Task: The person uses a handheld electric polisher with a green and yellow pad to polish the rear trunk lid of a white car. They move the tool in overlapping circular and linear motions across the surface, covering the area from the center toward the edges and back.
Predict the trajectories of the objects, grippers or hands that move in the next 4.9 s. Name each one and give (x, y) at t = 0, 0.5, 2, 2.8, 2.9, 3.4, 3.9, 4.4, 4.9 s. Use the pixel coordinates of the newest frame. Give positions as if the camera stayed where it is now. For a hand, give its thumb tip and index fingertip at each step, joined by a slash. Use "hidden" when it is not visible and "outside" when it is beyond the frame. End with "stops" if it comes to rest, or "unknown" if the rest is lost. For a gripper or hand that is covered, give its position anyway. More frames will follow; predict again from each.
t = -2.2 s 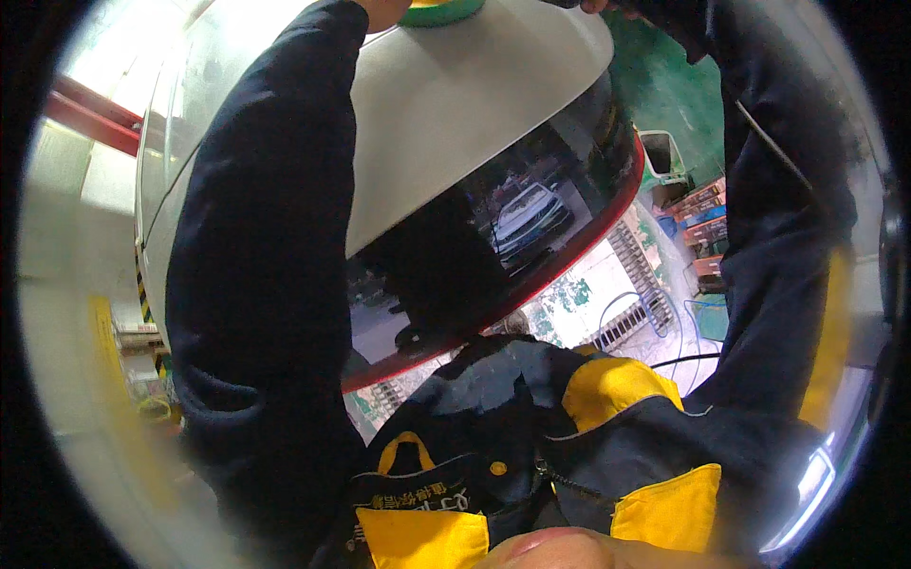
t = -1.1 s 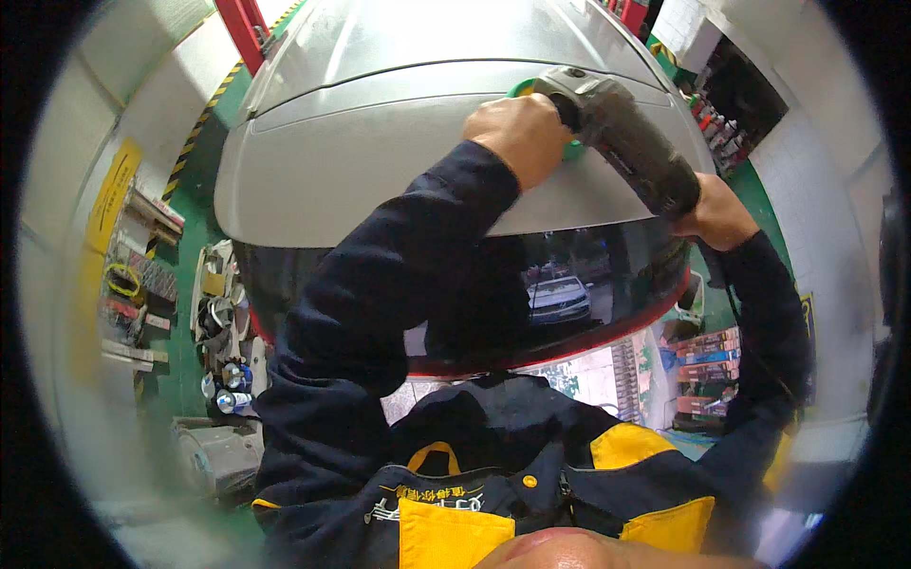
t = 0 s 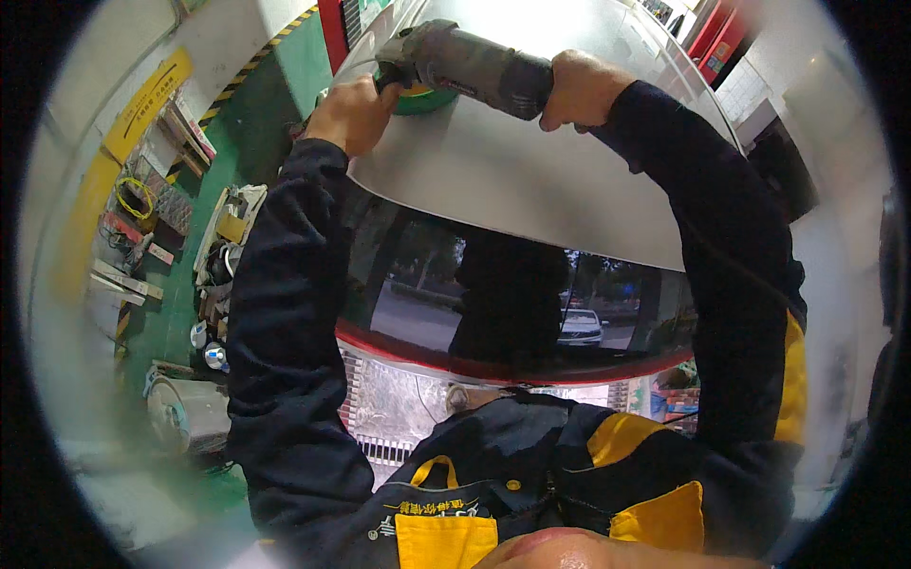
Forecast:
gray electric polisher with green and yellow pad: (467, 67) (463, 104) (583, 186) (555, 155) (577, 162) (491, 114) (544, 123) (483, 97) (541, 108)
left hand: (395, 84)/(366, 94) (385, 131)/(353, 143) (504, 226)/(468, 225) (486, 199)/(451, 202) (508, 204)/(471, 205) (415, 153)/(382, 165) (476, 159)/(440, 171) (412, 136)/(380, 153) (473, 144)/(435, 157)
right hand: (546, 122)/(561, 104) (563, 173)/(571, 148) (660, 277)/(667, 239) (647, 247)/(653, 206) (661, 255)/(666, 212) (588, 186)/(582, 149) (646, 208)/(635, 167) (590, 163)/(576, 129) (642, 187)/(629, 148)

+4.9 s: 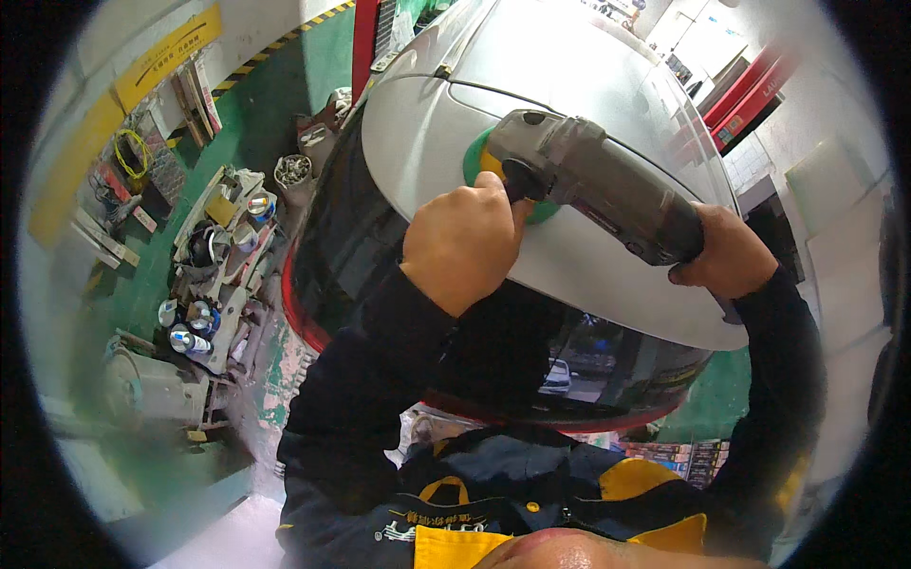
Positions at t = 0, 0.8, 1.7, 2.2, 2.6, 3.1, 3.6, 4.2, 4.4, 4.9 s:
gray electric polisher with green and yellow pad: (601, 181) (612, 164) (629, 168) (506, 105) (470, 119) (464, 98) (461, 102) (463, 85) (450, 84) (370, 125)
left hand: (527, 204)/(480, 206) (541, 179)/(500, 178) (557, 179)/(521, 179) (427, 113)/(400, 115) (386, 145)/(363, 147) (383, 121)/(354, 137) (379, 126)/(351, 144) (381, 113)/(363, 113) (353, 109)/(349, 87) (321, 118)/(323, 100)
right hand: (675, 277)/(669, 236) (679, 258)/(675, 224) (689, 259)/(687, 232) (589, 174)/(601, 150) (582, 178)/(587, 146) (561, 154)/(570, 133) (562, 153)/(571, 136) (556, 138)/(563, 120) (549, 121)/(562, 105) (559, 131)/(569, 121)

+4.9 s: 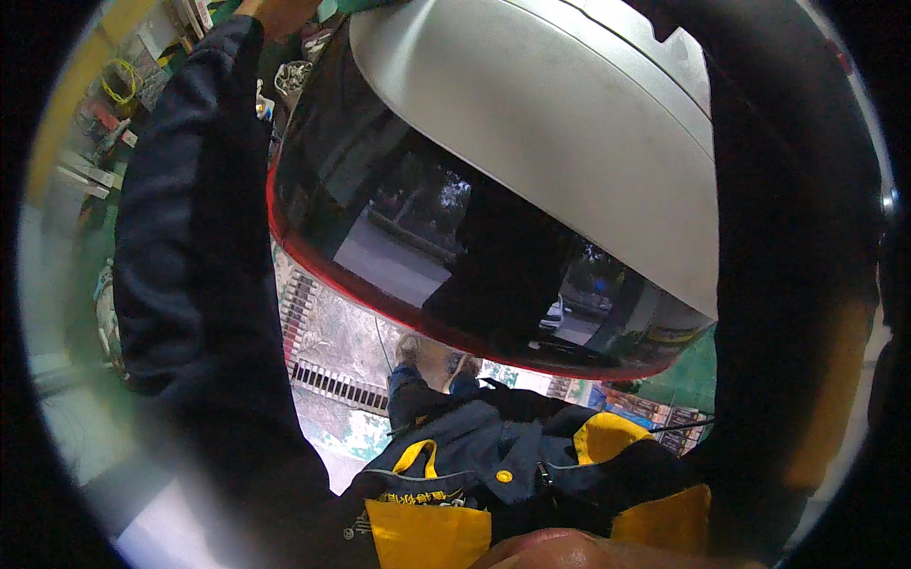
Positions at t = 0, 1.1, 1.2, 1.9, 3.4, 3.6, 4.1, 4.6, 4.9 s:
gray electric polisher with green and yellow pad: (363, 4) (659, 96) (652, 87) (638, 65) (732, 203) (749, 250) (683, 195) (563, 110) (663, 229)
left hand: (313, 6)/outside (560, 90)/(526, 78) (559, 78)/(518, 68) (543, 40)/(506, 37) (675, 178)/(653, 158) (709, 232)/(686, 215) (605, 192)/(567, 175) (437, 115)/(399, 117) (575, 236)/(535, 218)
right hand: (582, 20)/(595, 15) (711, 217)/(711, 191) (706, 205)/(706, 179) (698, 167)/(702, 149) (737, 303)/(738, 273) (735, 343)/(738, 312) (708, 300)/(714, 263) (643, 223)/(647, 194) (688, 332)/(701, 300)

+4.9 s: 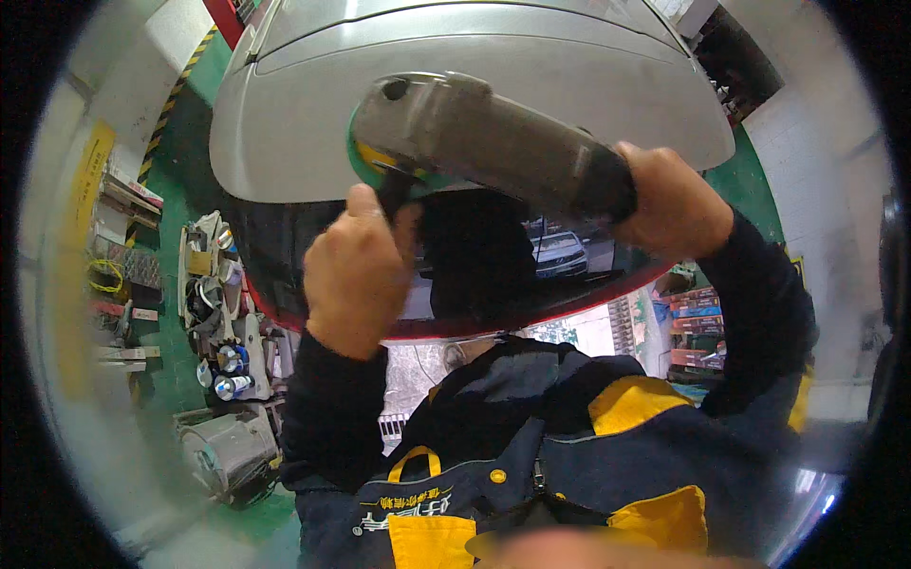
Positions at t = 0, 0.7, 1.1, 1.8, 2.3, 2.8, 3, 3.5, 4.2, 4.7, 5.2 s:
gray electric polisher with green and yellow pad: (491, 139) (629, 185) (480, 185) (721, 190) (724, 151) (528, 86) (490, 59) (713, 104) (705, 110) (678, 96) (736, 105)
left hand: (408, 205)/(368, 213) (552, 231)/(523, 214) (381, 239)/(354, 237) (674, 191)/(654, 173) (679, 142)/(653, 127) (431, 118)/(395, 123) (399, 92)/(367, 102) (658, 85)/(627, 76) (643, 89)/(614, 75) (613, 77)/(583, 66) (682, 78)/(672, 76)
right hand: (611, 218)/(604, 175) (683, 286)/(693, 246) (589, 254)/(594, 208) (732, 284)/(737, 251) (741, 241)/(739, 214) (620, 165)/(613, 146) (594, 140)/(586, 124) (741, 192)/(738, 176) (733, 200)/(732, 186) (717, 188)/(717, 177) (760, 186)/(758, 173)

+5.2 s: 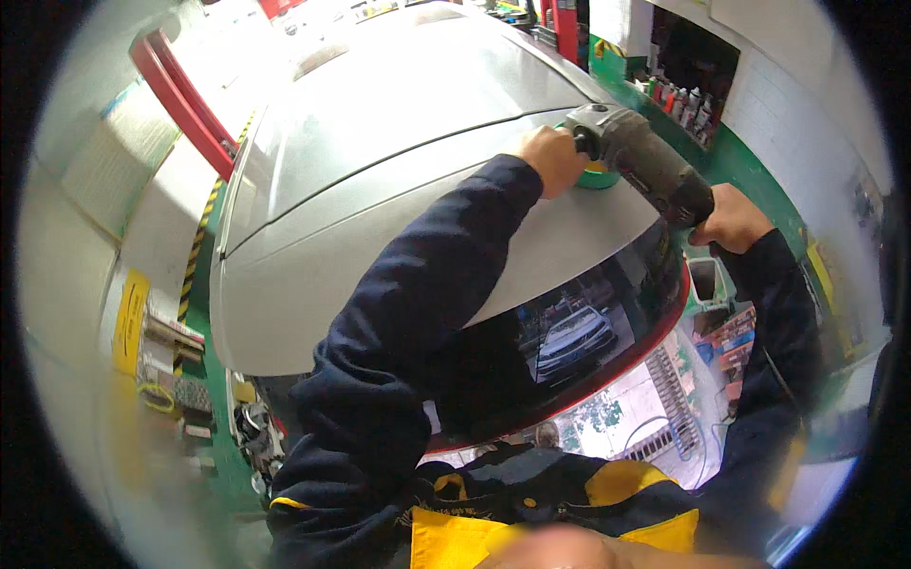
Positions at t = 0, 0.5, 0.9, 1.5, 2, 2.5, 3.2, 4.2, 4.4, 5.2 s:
gray electric polisher with green and yellow pad: (641, 156) (506, 156) (325, 202) (407, 155) (594, 122) (436, 136) (411, 156) (629, 143) (566, 153) (258, 295)
left hand: (572, 158)/(565, 158) (436, 179)/(422, 179) (291, 236)/(279, 237) (351, 187)/(332, 189) (524, 134)/(508, 127) (375, 169)/(371, 170) (355, 187)/(336, 189) (550, 151)/(535, 146) (482, 182)/(465, 180) (239, 333)/(226, 337)
right hand: (694, 242)/(693, 224) (587, 223)/(596, 206) (397, 241)/(406, 220) (480, 200)/(493, 188) (657, 172)/(658, 157) (520, 179)/(527, 161) (494, 202)/(499, 190) (690, 222)/(687, 209) (650, 229)/(648, 209) (331, 329)/(340, 310)

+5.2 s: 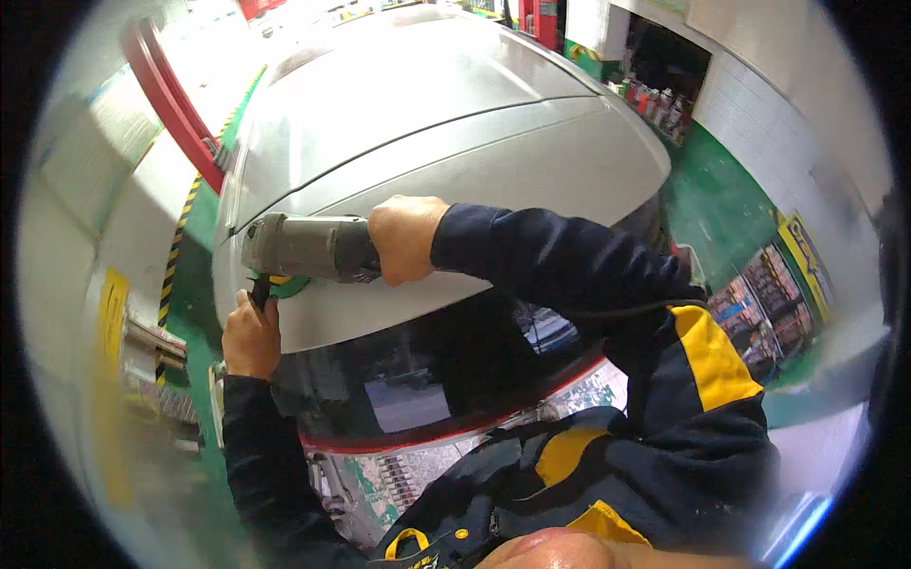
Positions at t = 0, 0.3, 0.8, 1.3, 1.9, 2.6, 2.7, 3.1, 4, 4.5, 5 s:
gray electric polisher with green and yellow pad: (307, 246) (473, 182) (654, 142) (674, 148) (692, 183) (685, 173) (681, 181) (599, 229) (660, 231) (696, 211) (506, 263)
left hand: (272, 296)/(254, 303) (403, 221)/(377, 221) (603, 136)/(581, 126) (626, 140)/(608, 130) (643, 175)/(631, 166) (633, 161)/(617, 152) (628, 175)/(610, 161) (528, 261)/(501, 256) (605, 254)/(585, 241) (655, 217)/(634, 201) (452, 324)/(419, 324)
right hand: (401, 270)/(405, 255) (563, 233)/(564, 217) (695, 210)/(692, 198) (709, 213)/(708, 206) (722, 262)/(717, 244) (718, 246)/(712, 230) (713, 258)/(708, 239) (661, 307)/(658, 279) (703, 310)/(702, 281) (727, 289)/(720, 264) (608, 312)/(595, 283)

